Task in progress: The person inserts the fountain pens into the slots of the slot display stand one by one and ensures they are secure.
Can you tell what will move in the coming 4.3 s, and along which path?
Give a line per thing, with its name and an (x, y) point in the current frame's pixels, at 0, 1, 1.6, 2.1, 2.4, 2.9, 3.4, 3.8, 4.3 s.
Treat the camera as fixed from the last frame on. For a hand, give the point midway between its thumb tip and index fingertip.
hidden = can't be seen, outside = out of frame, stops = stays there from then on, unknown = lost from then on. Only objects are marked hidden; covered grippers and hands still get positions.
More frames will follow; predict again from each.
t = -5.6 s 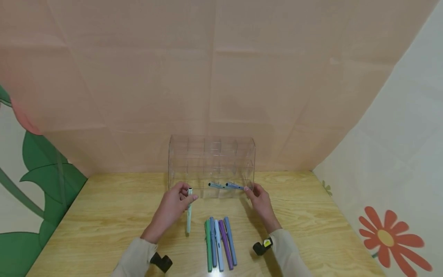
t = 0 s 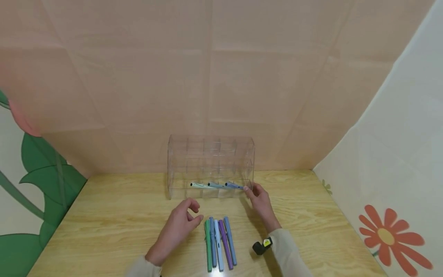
green fountain pen: (208, 245) (208, 245) (208, 246) (201, 246) (196, 245) (190, 243) (186, 235) (182, 228) (178, 212)
left hand: (210, 214) (218, 226) (219, 227) (216, 229) (214, 230) (209, 227) (204, 217) (196, 209) (188, 194)

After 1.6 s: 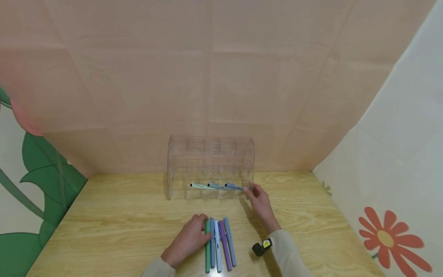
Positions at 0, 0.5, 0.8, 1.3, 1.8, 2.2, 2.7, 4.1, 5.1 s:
green fountain pen: (208, 246) (200, 247) (195, 246) (190, 243) (186, 235) (181, 228) (178, 212) (171, 176) (184, 183)
left hand: (219, 228) (215, 229) (213, 230) (208, 227) (204, 217) (196, 209) (188, 194) (173, 171) (186, 180)

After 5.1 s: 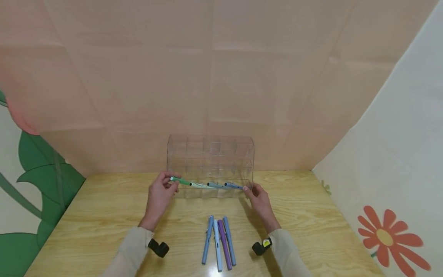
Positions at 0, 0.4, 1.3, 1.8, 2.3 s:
left hand: (186, 179) (189, 183) (185, 184) (178, 189) (191, 205)

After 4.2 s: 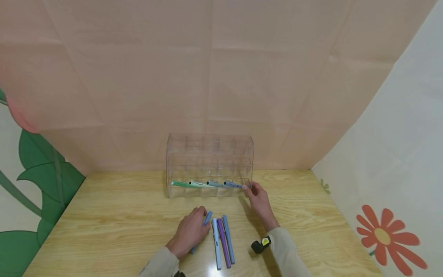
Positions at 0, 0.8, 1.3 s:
steel blue fountain pen: (201, 233) (197, 228) (200, 209)
left hand: (216, 221) (212, 223) (212, 203)

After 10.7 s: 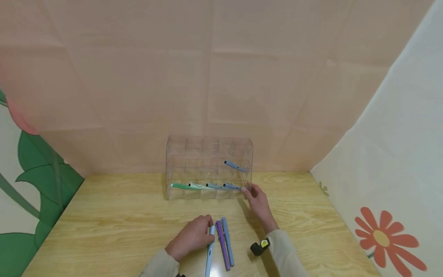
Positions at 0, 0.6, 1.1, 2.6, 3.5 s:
light sky-blue fountain pen: (210, 251) (202, 252) (198, 247) (202, 185) (201, 156)
left hand: (222, 233) (222, 232) (219, 228) (199, 178) (203, 156)

